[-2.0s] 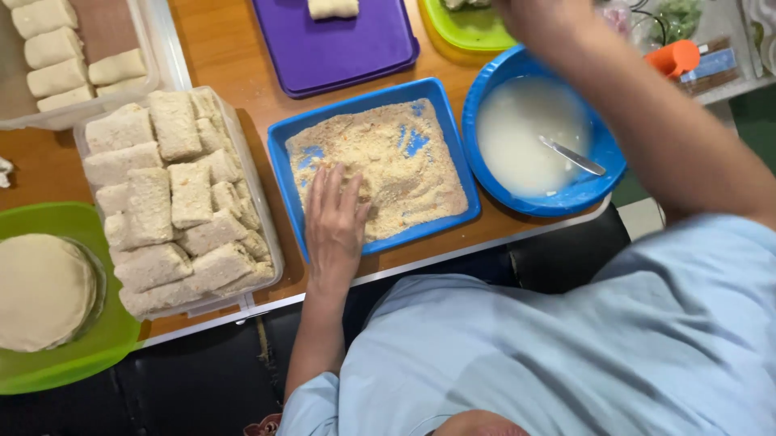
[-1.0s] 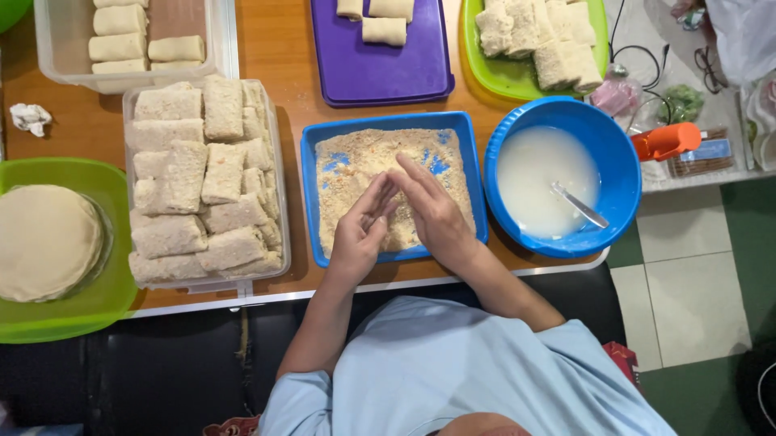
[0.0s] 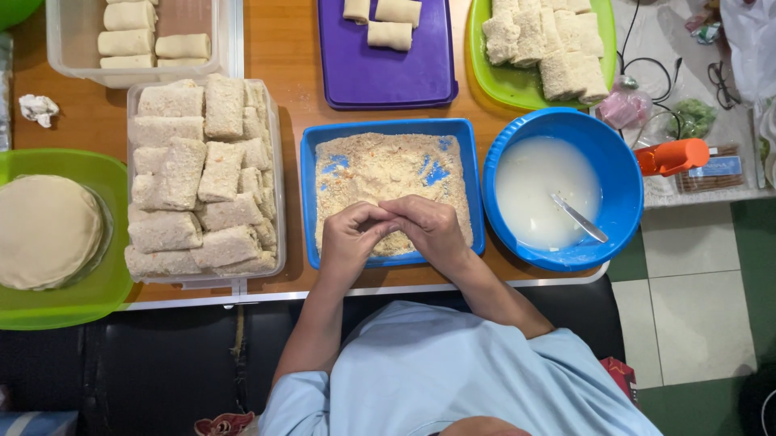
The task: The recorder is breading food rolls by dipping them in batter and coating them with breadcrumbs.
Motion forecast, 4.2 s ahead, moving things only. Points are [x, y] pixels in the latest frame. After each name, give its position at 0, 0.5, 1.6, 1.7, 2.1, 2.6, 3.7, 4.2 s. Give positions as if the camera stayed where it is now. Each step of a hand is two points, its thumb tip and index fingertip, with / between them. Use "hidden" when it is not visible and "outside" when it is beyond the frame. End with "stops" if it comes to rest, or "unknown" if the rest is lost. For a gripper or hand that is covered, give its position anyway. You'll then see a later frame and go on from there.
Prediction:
left hand: [396, 224]/[393, 218] [394, 218]/[383, 218] [377, 226]/[385, 175] [375, 236]/[390, 179] [372, 213]/[384, 170] [397, 224]/[389, 179] [342, 192]/[377, 160] [359, 200]/[393, 167]
right hand: [390, 218]/[385, 202] [399, 218]/[397, 208] [390, 221]/[381, 189] [373, 245]/[369, 195] [372, 237]/[377, 180] [409, 204]/[409, 187] [368, 240]/[365, 185] [375, 227]/[370, 182]

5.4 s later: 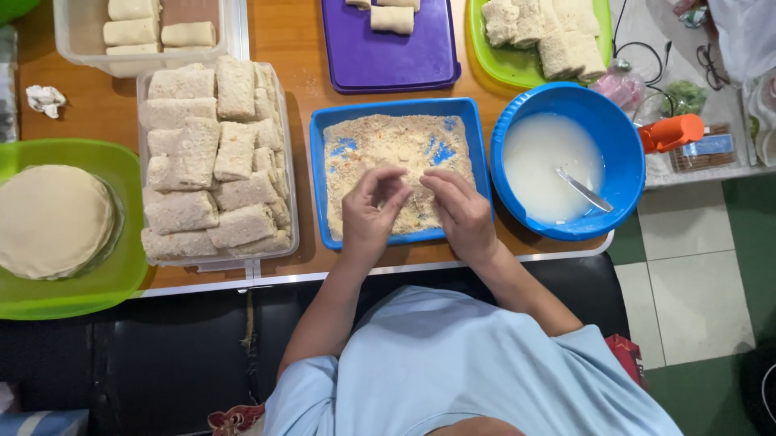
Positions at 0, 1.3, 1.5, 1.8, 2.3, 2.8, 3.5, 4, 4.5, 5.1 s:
left hand: [411, 193]/[406, 181] [415, 201]/[428, 182] [418, 190]/[417, 179] [420, 191]/[429, 169] [406, 182]/[408, 172] [403, 191]/[417, 173] [429, 199]/[428, 172] [428, 193]/[420, 182] [425, 194]/[421, 178] [419, 190]/[412, 173]
right hand: [434, 197]/[425, 180] [411, 219]/[402, 205] [412, 216]/[402, 204] [418, 210]/[409, 194] [411, 211]/[404, 194] [414, 193]/[403, 178] [423, 177]/[423, 168] [413, 192]/[409, 175] [418, 189]/[415, 175] [421, 182]/[424, 180]

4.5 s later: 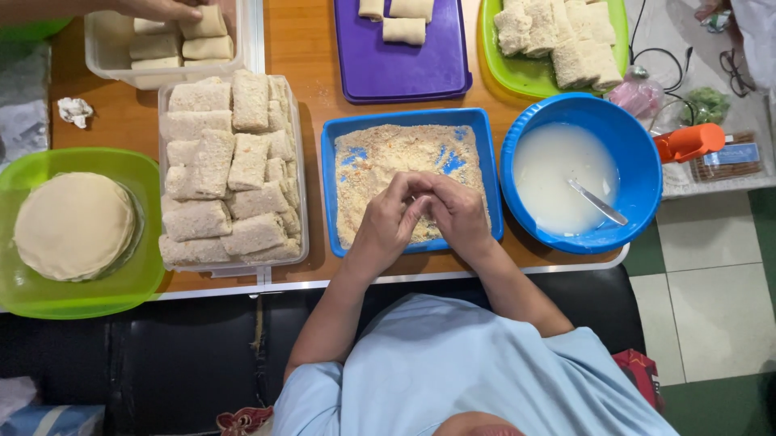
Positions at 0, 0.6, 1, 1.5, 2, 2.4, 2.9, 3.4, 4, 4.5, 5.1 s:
left hand: [430, 199]/[425, 183] [424, 195]/[417, 178] [439, 207]/[436, 168] [441, 213]/[436, 165] [446, 223]/[446, 177] [427, 198]/[430, 172] [427, 206]/[425, 192] [406, 187]/[422, 175] [400, 179]/[406, 162] [406, 188]/[404, 154] [411, 194]/[407, 172]
right hand: [423, 194]/[420, 180] [427, 187]/[430, 185] [429, 193]/[422, 181] [422, 197]/[418, 174] [415, 212]/[410, 193] [423, 204]/[414, 189] [445, 206]/[413, 192] [418, 203]/[418, 171] [438, 200]/[410, 160] [419, 190]/[416, 160] [442, 237]/[426, 214]

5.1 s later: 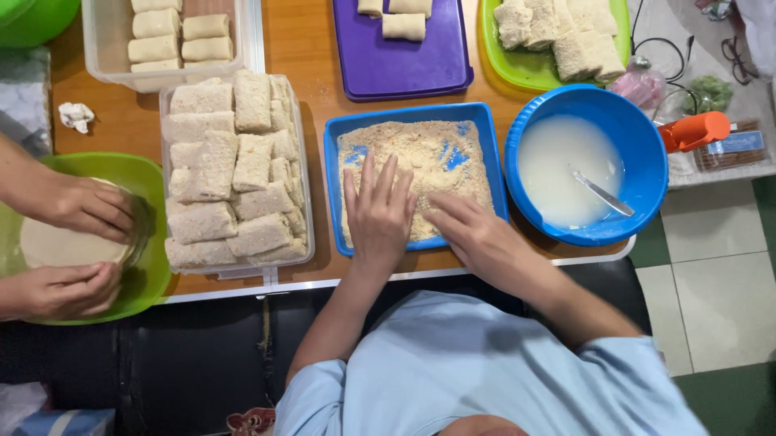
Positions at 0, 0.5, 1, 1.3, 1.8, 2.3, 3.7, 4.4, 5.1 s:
plain pale dough roll: [404, 27] [404, 27] [396, 25] [393, 24] [392, 27] [390, 39] [437, 193] stops
metal fork: [603, 194] [603, 194] hidden hidden hidden hidden [607, 198] [582, 179] [618, 178]
left hand: [413, 194]/[408, 172] [414, 198]/[409, 174] [411, 193]/[406, 172] [411, 195]/[406, 174] [413, 196]/[406, 172] [410, 197]/[406, 175] [434, 203]/[430, 181] [429, 200]/[424, 178] [426, 202]/[422, 184]
right hand: [446, 237]/[429, 215] [439, 64]/[432, 60] unknown

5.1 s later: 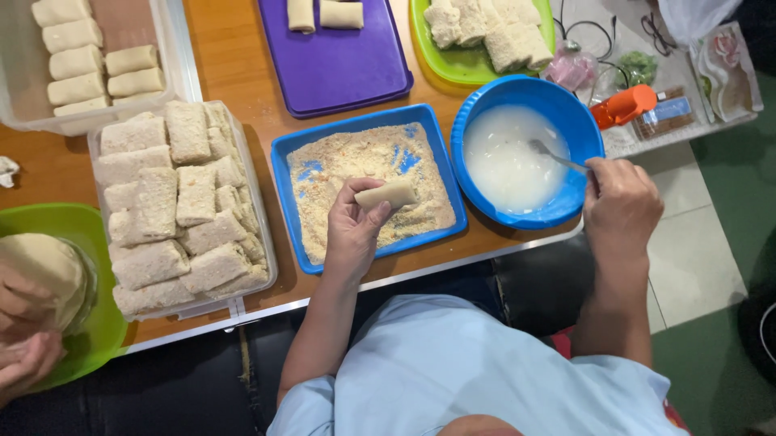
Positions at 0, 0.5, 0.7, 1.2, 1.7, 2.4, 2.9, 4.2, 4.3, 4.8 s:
plain pale dough roll: [386, 196] [379, 202] [376, 202] [372, 204] [370, 204] [375, 212] [381, 215] [523, 162] [531, 161] [533, 153]
metal fork: [564, 160] [512, 166] [509, 168] [552, 153] [555, 191] [555, 163] [549, 149] [583, 166] [578, 182] [558, 139]
left hand: [386, 204]/[380, 186] [385, 206]/[379, 188] [384, 206]/[378, 188] [383, 207]/[377, 188] [384, 208]/[377, 189] [387, 209]/[384, 191] [390, 211]/[389, 193] [481, 175]/[490, 143] [490, 169]/[503, 144] [490, 143]/[501, 135]
right hand: [590, 178]/[587, 170] [529, 175]/[531, 166] [528, 172]/[525, 167] [556, 161]/[559, 163] [575, 171]/[571, 176] [579, 158]/[575, 160] [573, 159]/[568, 154] [594, 163]/[595, 164] [598, 169]/[594, 171] [581, 142]/[576, 142]

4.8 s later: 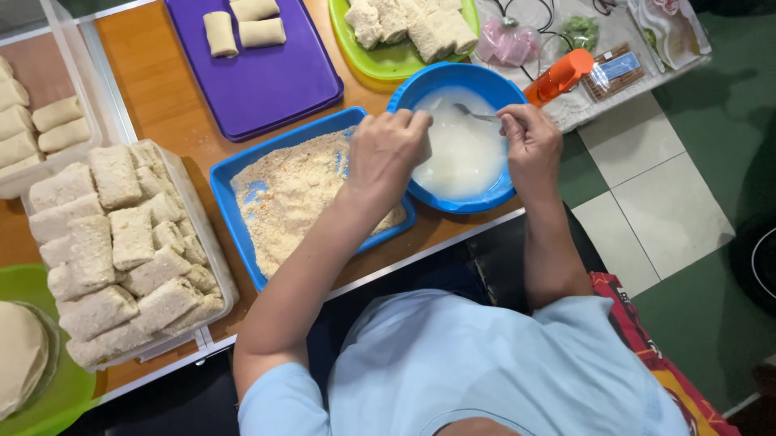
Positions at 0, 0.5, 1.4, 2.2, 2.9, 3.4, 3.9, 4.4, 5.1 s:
plain pale dough roll: [423, 148] [426, 149] [433, 151] [433, 151] [433, 151] [456, 174] [445, 162] [460, 160] [461, 140]
metal fork: [483, 116] [516, 141] [503, 120] [503, 146] [503, 158] [493, 178] [469, 169] [495, 127] [508, 132]
left hand: [414, 135]/[422, 125] [441, 128]/[440, 130] [397, 130]/[399, 120] [424, 196]/[423, 168] stops
right hand: [505, 116]/[501, 116] [537, 134]/[537, 133] [523, 120]/[521, 118] [528, 137]/[523, 139] [532, 145]/[525, 147] [542, 168]/[535, 167] [489, 166]/[488, 163] [530, 131]/[526, 131] [540, 123]/[533, 127]

